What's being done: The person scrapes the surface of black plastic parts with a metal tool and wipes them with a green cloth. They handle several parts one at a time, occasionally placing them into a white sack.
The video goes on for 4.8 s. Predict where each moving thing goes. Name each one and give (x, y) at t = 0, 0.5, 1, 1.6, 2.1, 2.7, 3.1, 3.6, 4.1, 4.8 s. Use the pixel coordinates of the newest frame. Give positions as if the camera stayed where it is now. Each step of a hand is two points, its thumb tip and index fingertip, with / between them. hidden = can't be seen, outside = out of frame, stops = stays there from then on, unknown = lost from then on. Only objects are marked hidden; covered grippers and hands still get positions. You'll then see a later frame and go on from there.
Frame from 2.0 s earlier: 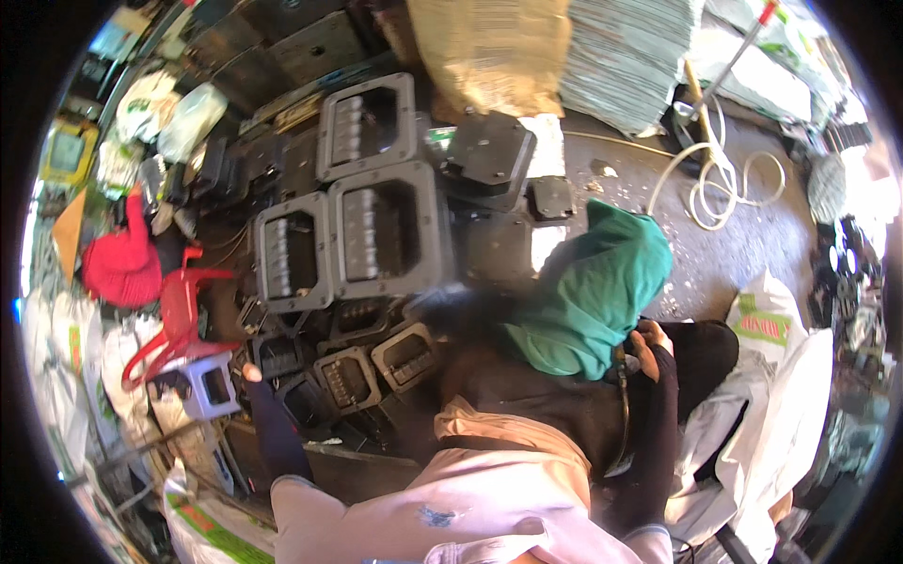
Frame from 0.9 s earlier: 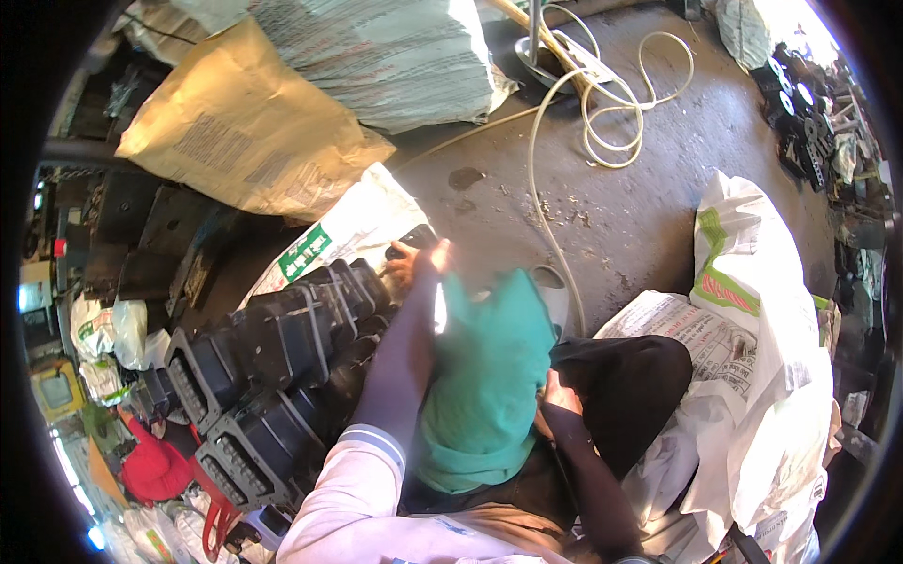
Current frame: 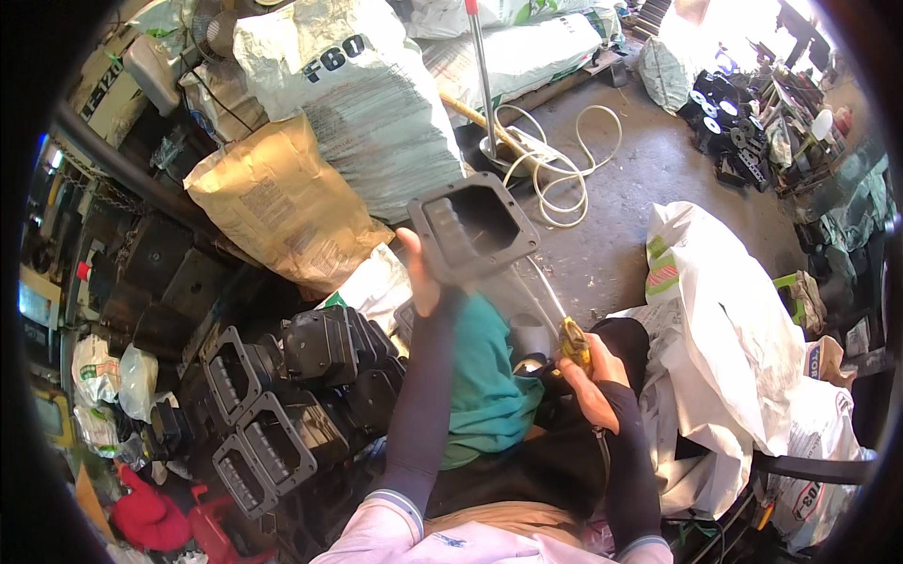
yellow air blow gun with metal nozzle: (573, 340) (545, 343) (546, 290) (523, 289) (508, 251) (533, 254) (559, 280) (527, 285) (570, 264) (562, 307)
black plastic recessed handle housing: (473, 228) (461, 216) (469, 223) (477, 226) (481, 226) (480, 224) (469, 221) (475, 218) (499, 232) (508, 268)
left hand: (408, 233)/(437, 208) (452, 225)/(454, 218) (463, 231)/(465, 224) (459, 228)/(470, 227) (476, 235)/(465, 226) (481, 241)/(467, 236) (458, 231)/(477, 234) (431, 230)/(448, 227) (446, 229)/(455, 217) (491, 236)/(500, 234)
right hand: (568, 363)/(573, 345) (539, 365)/(551, 338) (538, 310)/(559, 293) (515, 309)/(527, 287) (506, 267)/(523, 255) (526, 269)/(549, 256) (547, 298)/(566, 287) (522, 302)/(535, 284) (563, 278)/(564, 279) (558, 320)/(567, 331)

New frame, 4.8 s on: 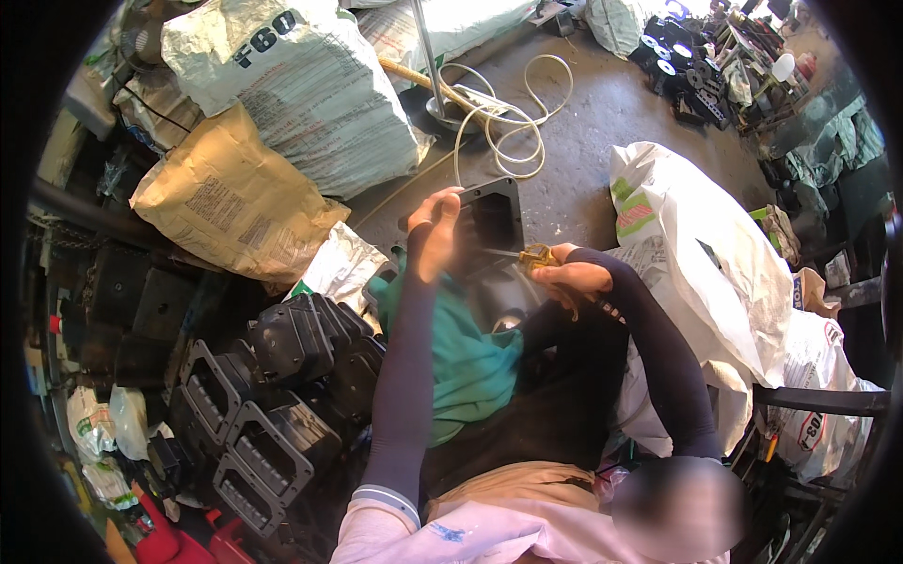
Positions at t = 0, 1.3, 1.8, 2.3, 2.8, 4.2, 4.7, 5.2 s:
yellow air blow gun with metal nozzle: (535, 258) (499, 259) (572, 259) (538, 306) (544, 269) (553, 280) (580, 305) (576, 301)
black plastic recessed handle housing: (473, 226) (477, 221) (465, 203) (428, 189) (393, 202) (397, 205) (466, 202) (485, 212)
left hand: (450, 194)/(459, 191) (404, 193)/(438, 195) (410, 187)/(430, 209) (391, 199)/(420, 195) (385, 208)/(418, 196) (387, 217)/(423, 203) (468, 223)/(428, 183) (471, 245)/(476, 200)
right hand: (533, 273)/(544, 283) (506, 275)/(524, 258) (563, 289)/(580, 275) (535, 320)/(547, 296) (531, 301)/(544, 280) (541, 329)/(552, 303) (579, 323)/(587, 307) (576, 318)/(589, 300)

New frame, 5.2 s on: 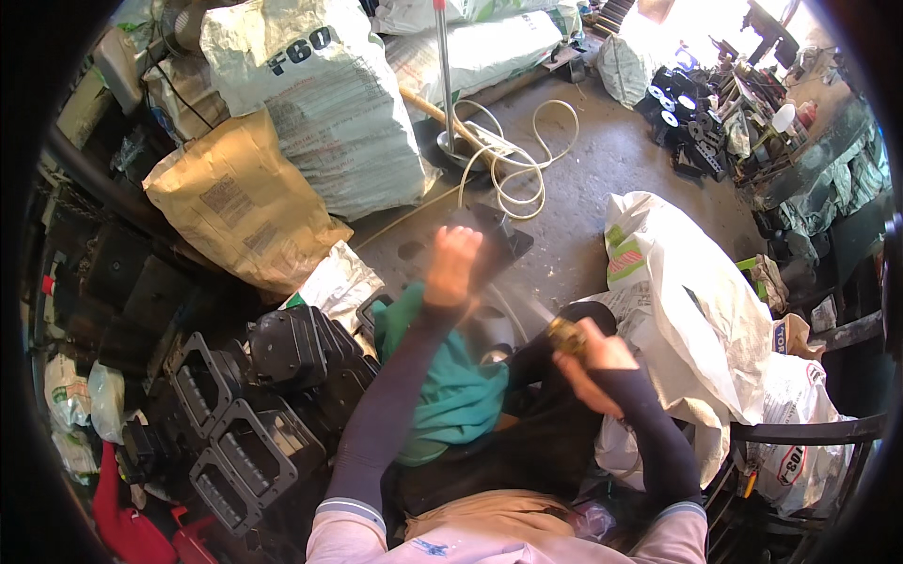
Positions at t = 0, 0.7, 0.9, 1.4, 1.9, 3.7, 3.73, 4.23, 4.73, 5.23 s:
yellow air blow gun with metal nozzle: (564, 336) (585, 264) (585, 271) (582, 273) (536, 312) (499, 335) (496, 337) (549, 263) (518, 314) (587, 262)
black plastic recessed handle housing: (487, 247) (519, 281) (518, 287) (492, 276) (436, 228) (433, 235) (433, 236) (451, 228) (443, 237) (500, 278)
left hand: (470, 277)/(480, 235) (509, 309)/(519, 298) (507, 317)/(478, 273) (456, 263)/(468, 259) (433, 235)/(399, 235) (422, 237)/(418, 230) (425, 238)/(418, 231) (458, 246)/(426, 221) (442, 239)/(415, 228) (495, 309)/(512, 300)
right hand: (563, 351)/(577, 336) (573, 274)/(564, 271) (572, 293)/(565, 268) (561, 291)/(558, 272) (522, 329)/(540, 319) (498, 352)/(513, 335) (494, 352)/(509, 335) (532, 287)/(548, 278) (504, 330)/(519, 316) (572, 268)/(565, 271)

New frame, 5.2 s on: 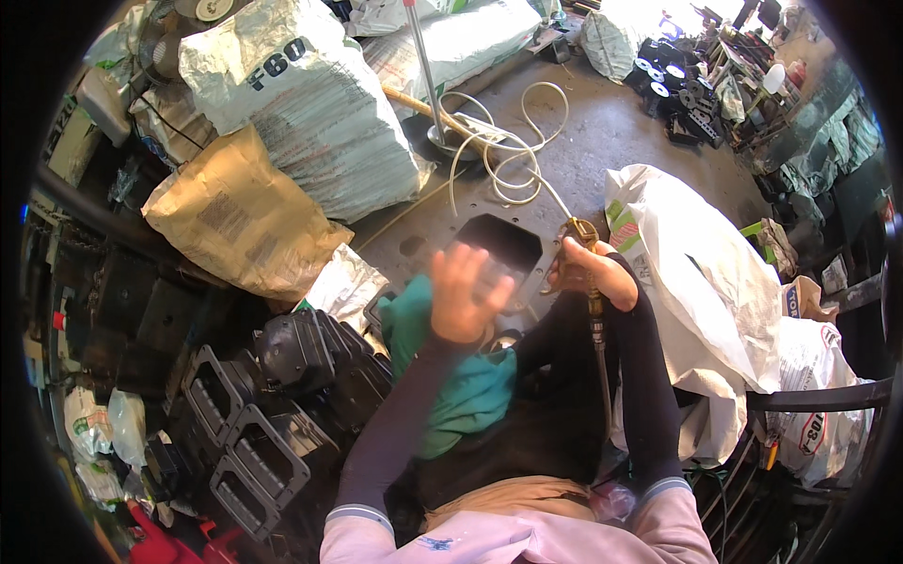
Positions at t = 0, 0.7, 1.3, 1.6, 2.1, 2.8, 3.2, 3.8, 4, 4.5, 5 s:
yellow air blow gun with metal nozzle: (580, 237) (551, 260) (519, 307) (490, 297) (516, 308) (509, 265) (532, 309) (563, 283) (560, 309) hidden hidden
black plastic recessed handle housing: (494, 262) (466, 291) (415, 229) (425, 225) (417, 230) (446, 233) (428, 228) (432, 233) (446, 243) (436, 482) (309, 561)
left hand: (492, 294)/(506, 282) (430, 312)/(445, 284) (398, 243)/(408, 242) (392, 244)/(411, 242) (372, 255)/(394, 246) (406, 251)/(414, 235) (397, 246)/(401, 230) (398, 253)/(402, 241) (408, 265)/(418, 252) (424, 489)/(398, 455) outside
right hand: (565, 244)/(559, 249) (536, 286)/(532, 261) (504, 325)/(521, 304) (478, 316)/(492, 296) (497, 324)/(512, 302) (497, 283)/(513, 267) (515, 329)/(537, 317) (548, 287)/(562, 288) (544, 317)/(556, 312) (530, 269)/(530, 269) (532, 282)/(533, 278)

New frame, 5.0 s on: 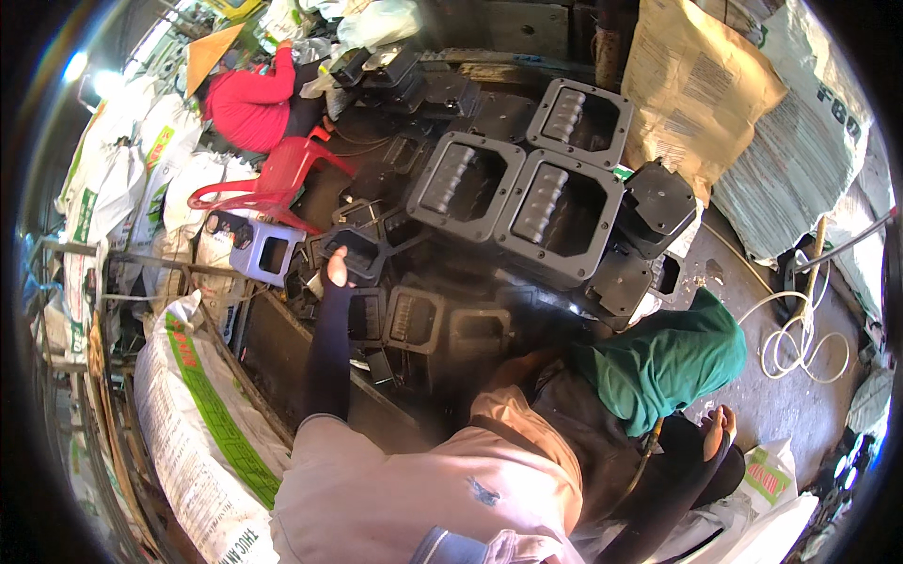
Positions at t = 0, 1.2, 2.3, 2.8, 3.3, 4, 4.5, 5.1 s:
yellow air blow gun with metal nozzle: hidden hidden (730, 419) (765, 411) (755, 402) (780, 386) (776, 390) (785, 433)
black plastic recessed handle housing: (665, 275) (673, 271) (757, 256) (791, 289) (796, 300) (798, 305) (794, 307) (791, 348)
left hand: (344, 243)/(340, 247) (683, 303)/(678, 294) (744, 261)/(738, 267) (777, 303)/(774, 293) (776, 312)/(774, 310) (780, 304)/(778, 312) (775, 311)/(773, 309) (775, 340)/(789, 321)
right hand: (720, 407)/(720, 405) (632, 414)/(640, 413) (720, 424)/(726, 417) (748, 409)/(761, 413) (749, 409)/(757, 414) (766, 386)/(773, 385) (761, 393)/(771, 395) (777, 432)/(775, 425)

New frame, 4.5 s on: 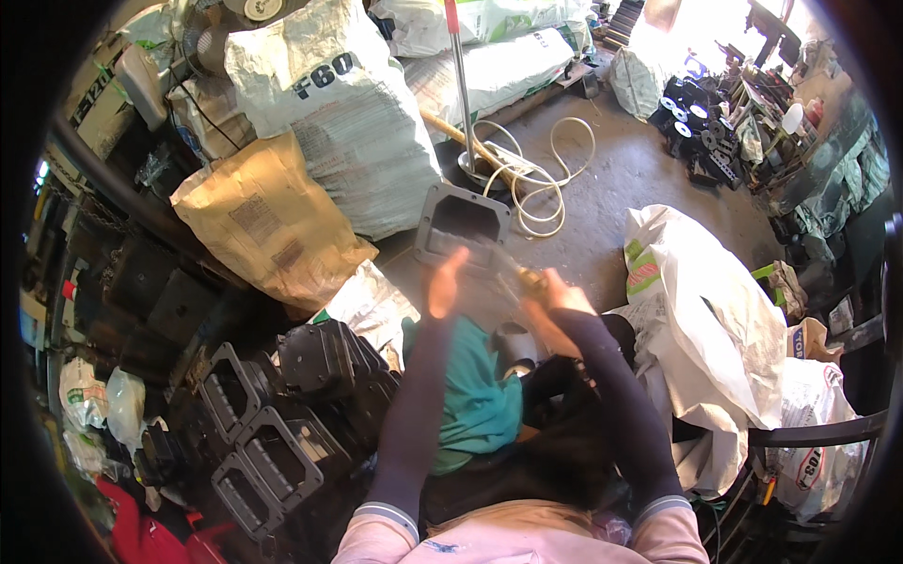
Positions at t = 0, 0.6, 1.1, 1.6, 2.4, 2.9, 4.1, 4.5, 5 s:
yellow air blow gun with metal nozzle: (531, 282) (577, 284) (576, 325) (589, 323) (544, 347) (543, 339) (565, 359) (554, 362) (541, 318)
black plastic recessed handle housing: (463, 228) (493, 254) (505, 311) (505, 301) (473, 252) (479, 259) (464, 266) (466, 260) (474, 268)
left hand: (461, 251)/(464, 247) (485, 265)/(473, 240) (484, 320)/(460, 283) (466, 286)/(477, 278) (477, 271)/(451, 245) (486, 289)/(462, 251) (415, 266)/(439, 254) (458, 244)/(467, 245) (469, 248)/(468, 247)
right hand: (521, 308)/(535, 287) (568, 300)/(565, 294) (582, 334)/(555, 318) (590, 345)/(573, 329) (537, 360)/(552, 341) (535, 359)/(547, 338) (559, 368)/(570, 354) (543, 382)/(552, 363) (535, 333)/(555, 322)

